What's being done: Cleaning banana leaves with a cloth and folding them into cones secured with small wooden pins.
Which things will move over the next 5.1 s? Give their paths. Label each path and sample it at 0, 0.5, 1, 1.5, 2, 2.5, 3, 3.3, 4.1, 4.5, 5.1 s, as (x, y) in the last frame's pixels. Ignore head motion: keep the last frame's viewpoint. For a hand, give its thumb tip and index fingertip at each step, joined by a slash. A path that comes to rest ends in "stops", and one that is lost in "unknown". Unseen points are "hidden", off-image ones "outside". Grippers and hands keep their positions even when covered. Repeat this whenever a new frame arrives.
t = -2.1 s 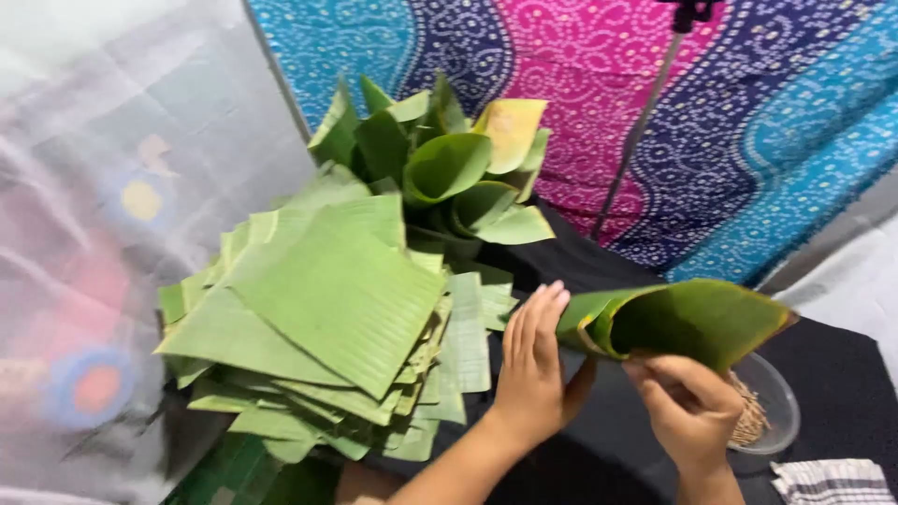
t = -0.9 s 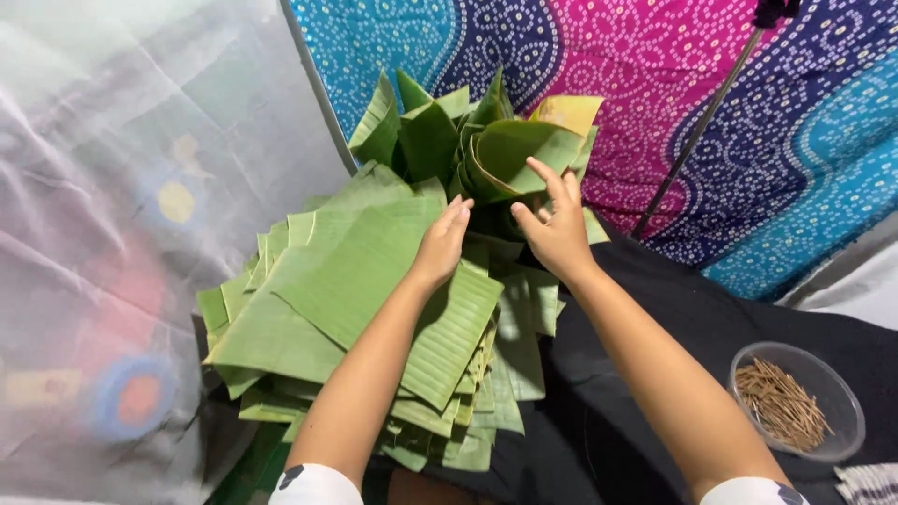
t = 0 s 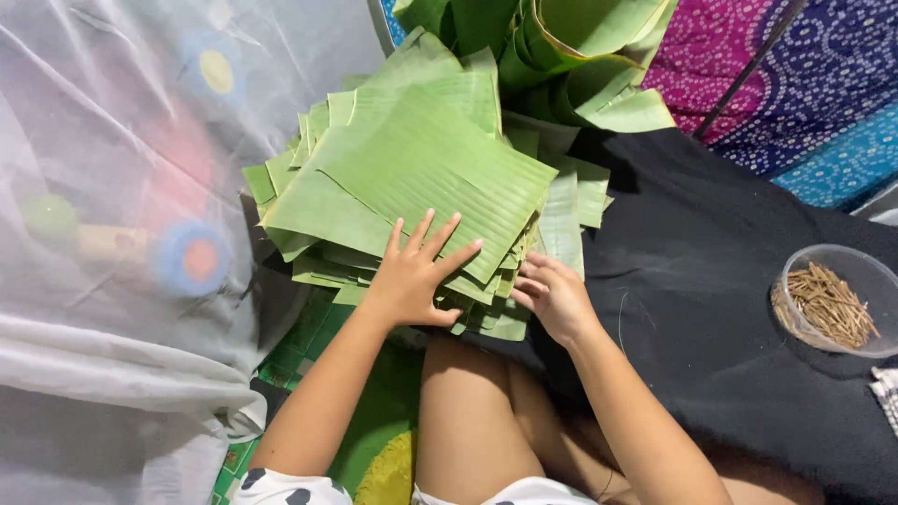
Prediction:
single banana leaf sheet: hidden hidden hidden hidden hidden hidden hidden hidden (535, 306) (557, 304) (591, 341)
bunch of flat banana leaves: (421, 182) (426, 171) (428, 166) (419, 163) (412, 152) (407, 155) (412, 160) (411, 164) (408, 185) stops
left hand: (455, 312)/(480, 241) (441, 256)/(461, 218) (439, 229)/(446, 216) (423, 228)/(436, 215) (419, 203)/(415, 195) (424, 207)/(420, 201) (428, 211)/(427, 207) (433, 225)/(435, 216) (457, 306)/(478, 242) (454, 299)/(469, 235) (608, 433)/(639, 388)
right hand: (528, 267)/(529, 252) (517, 273)/(505, 225) (490, 289)/(493, 256) (493, 271)/(489, 235) (481, 268)/(482, 244) (485, 268)/(482, 234) (475, 286)/(473, 286) (468, 267)/(472, 266) (503, 302)/(493, 299) (528, 324)/(515, 314) (669, 406)/(673, 400)

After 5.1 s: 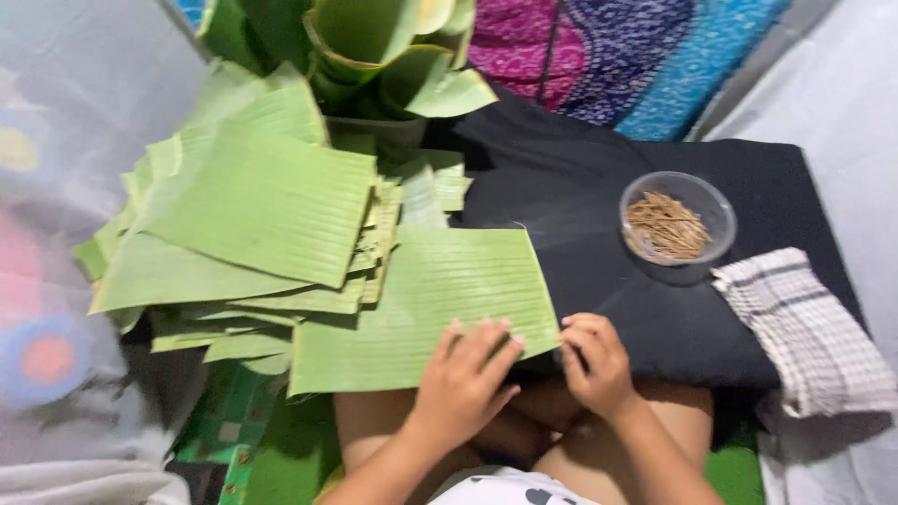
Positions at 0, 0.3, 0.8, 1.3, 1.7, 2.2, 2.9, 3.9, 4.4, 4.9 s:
single banana leaf sheet: (428, 309) (582, 312) (671, 241) (621, 262) (635, 306) (606, 287) (585, 268) stops
checkered cloth: (803, 331) (803, 331) (803, 331) (818, 352) (819, 347) (825, 324) (513, 320) (612, 253) (509, 278) (527, 289)
left hand: (509, 386)/(519, 337) (593, 392)/(611, 374) (499, 268)/(498, 272) (482, 277)/(468, 259) (486, 277)/(479, 245) (490, 299)/(485, 252) (488, 328)/(470, 290) (489, 345)/(474, 305) stops
right hand: (562, 344)/(562, 338) (679, 310)/(694, 290) (701, 271)/(700, 262) (730, 318)/(777, 286) (771, 310)/(787, 317) (873, 303)/(889, 293) (619, 241)/(615, 213) (586, 231)/(591, 203) (475, 261)/(472, 233) (491, 275)/(485, 248)

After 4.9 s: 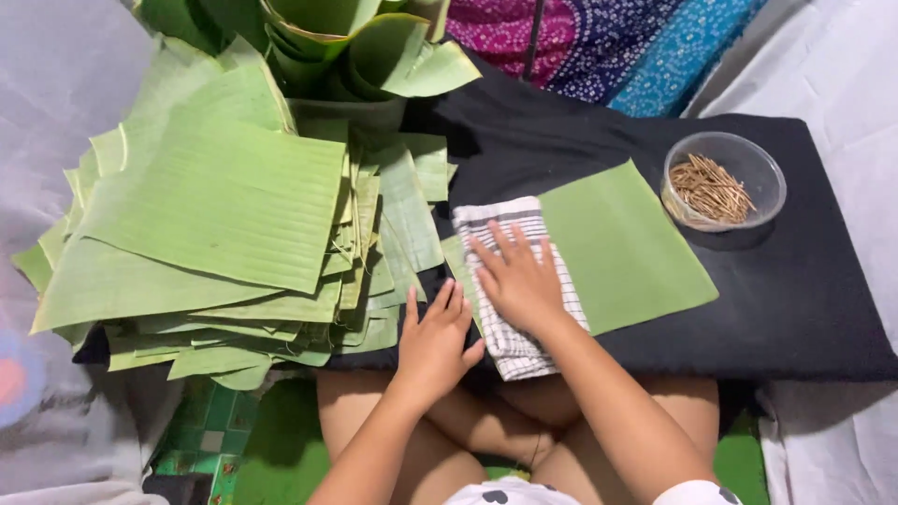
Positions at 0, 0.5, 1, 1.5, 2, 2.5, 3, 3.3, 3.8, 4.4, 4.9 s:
single banana leaf sheet: (586, 260) (586, 260) (586, 260) (586, 260) (588, 270) (615, 249) (567, 263) stops
checkered cloth: (519, 285) (658, 284) (551, 273) (624, 256) (673, 332) outside (568, 295) (500, 284) (590, 216) (578, 278) (545, 318)
left hand: (482, 344)/(465, 304) (484, 335)/(459, 300) (482, 349)/(455, 300) (491, 353)/(455, 303) (501, 355)/(516, 333) (425, 236)/(440, 222) (465, 296)/(440, 254) (459, 333)/(446, 300) (474, 334)/(455, 292) (465, 330)/(450, 293) (464, 328)/(447, 294)
right hand: (480, 272)/(472, 242) (625, 255)/(622, 228) (511, 261)/(500, 230) (604, 232)/(598, 205) (686, 304)/(681, 280) outside (561, 264)/(544, 243) (458, 300)/(449, 264) (552, 224)/(559, 190) (537, 281)/(548, 236) (497, 327)/(496, 278)

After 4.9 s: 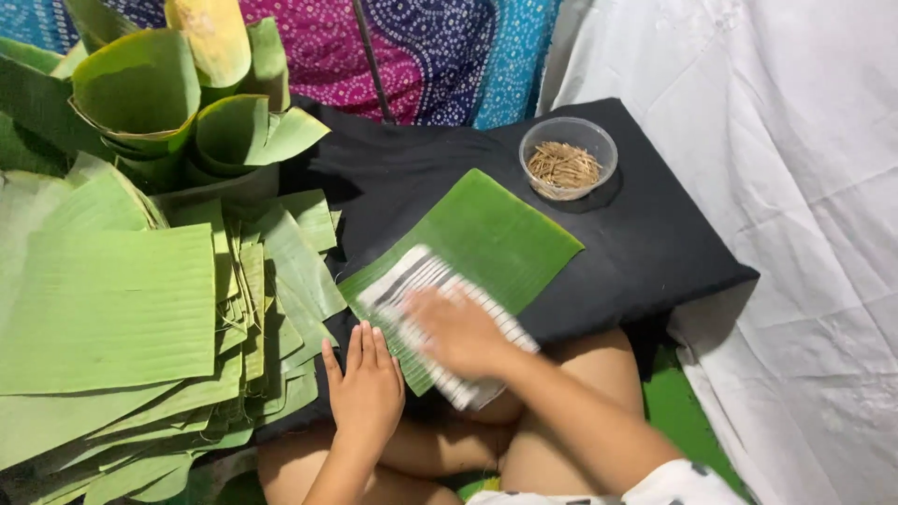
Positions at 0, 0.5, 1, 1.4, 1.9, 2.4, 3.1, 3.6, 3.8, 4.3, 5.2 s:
checkered cloth: (446, 327) (427, 338) (597, 266) (654, 229) stops
left hand: (393, 360)/(369, 332) (394, 366)/(375, 339) (392, 365)/(376, 330) (423, 403)/(427, 338) (418, 367)/(421, 342) (418, 371)/(422, 345) (418, 370)/(423, 343) (419, 375)/(423, 346) (416, 378)/(422, 345) (412, 374)/(430, 341) (463, 342)/(417, 290)
right hand: (422, 348)/(409, 303) (400, 363)/(393, 315) (629, 257)/(598, 245) (624, 230)/(616, 216) (581, 268)/(586, 249) (584, 242)/(581, 235) (549, 318)/(543, 320) (585, 258)/(585, 256) (531, 315)/(532, 310) (568, 283)/(585, 238) (503, 377)/(500, 373)

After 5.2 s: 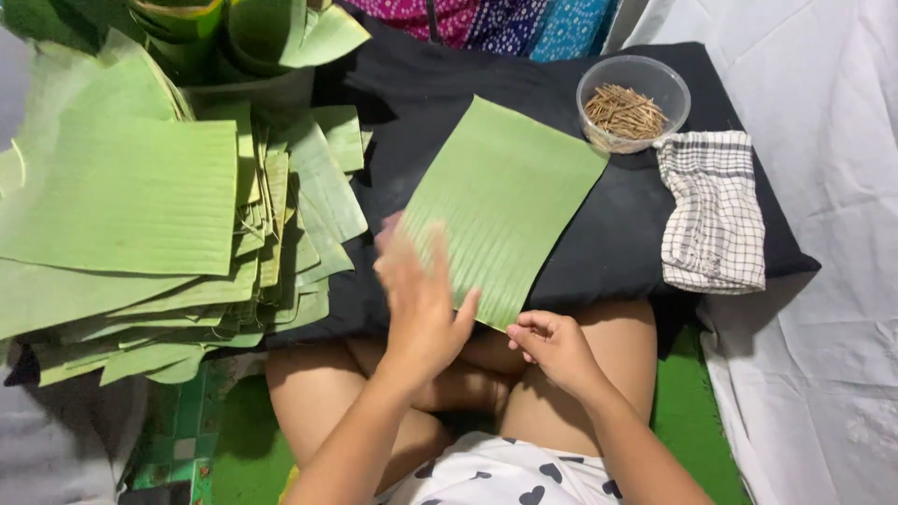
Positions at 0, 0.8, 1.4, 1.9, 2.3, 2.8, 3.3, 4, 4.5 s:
single banana leaf sheet: (498, 208) (448, 213) (452, 229) (452, 229) (452, 229) (452, 229) (452, 229) (452, 229) (448, 257)
left hand: (476, 288)/(437, 227) (519, 222)/(472, 181) (516, 218)/(475, 175) (516, 218)/(472, 172) (470, 229)/(460, 187) (473, 235)/(464, 194) (473, 245)/(469, 205) (470, 243)/(460, 250) (474, 356)/(481, 330)
right hand: (512, 332)/(510, 328) (554, 307)/(552, 301) (549, 308)/(547, 313) (516, 437)/(510, 431) (577, 362)/(578, 369) (521, 373)/(515, 371) (489, 345)/(458, 355) (638, 298)/(636, 284) (702, 234)/(706, 226)

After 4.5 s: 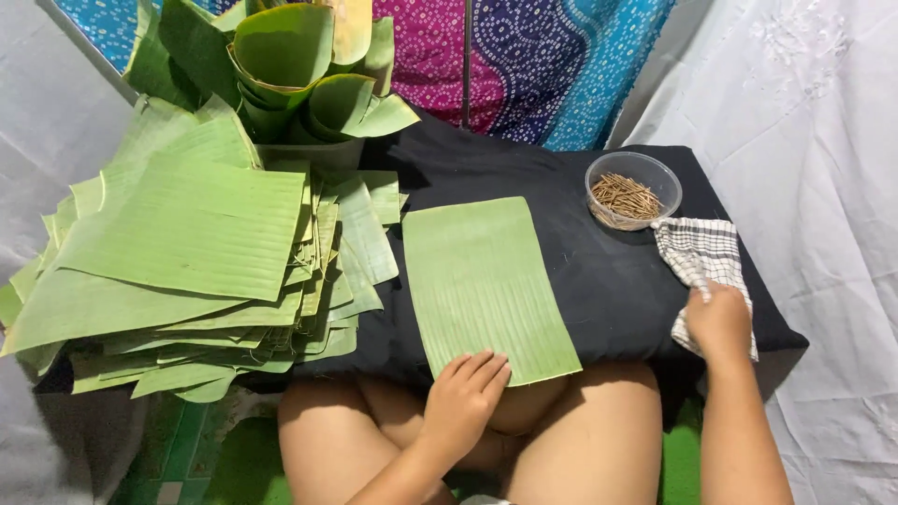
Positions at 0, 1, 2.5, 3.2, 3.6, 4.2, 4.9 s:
single banana leaf sheet: (485, 292) (506, 252) (506, 252) (506, 252) (501, 255) (511, 262) (506, 275)
checkered cloth: (706, 278) (468, 302) (491, 286) (574, 238) (681, 259) (660, 214) (530, 233)
left hand: (498, 388)/(505, 364) (438, 339)/(437, 323) (436, 322)/(435, 310) (480, 339)/(452, 309) (495, 338)/(505, 318) (416, 261)/(390, 228) (462, 327)/(438, 286)
right hand: (696, 295)/(698, 289) (443, 320)/(429, 292) (467, 320)/(453, 280) (580, 242)/(561, 222) (684, 260)/(685, 231) (660, 242)/(674, 208) (498, 249)/(497, 216)

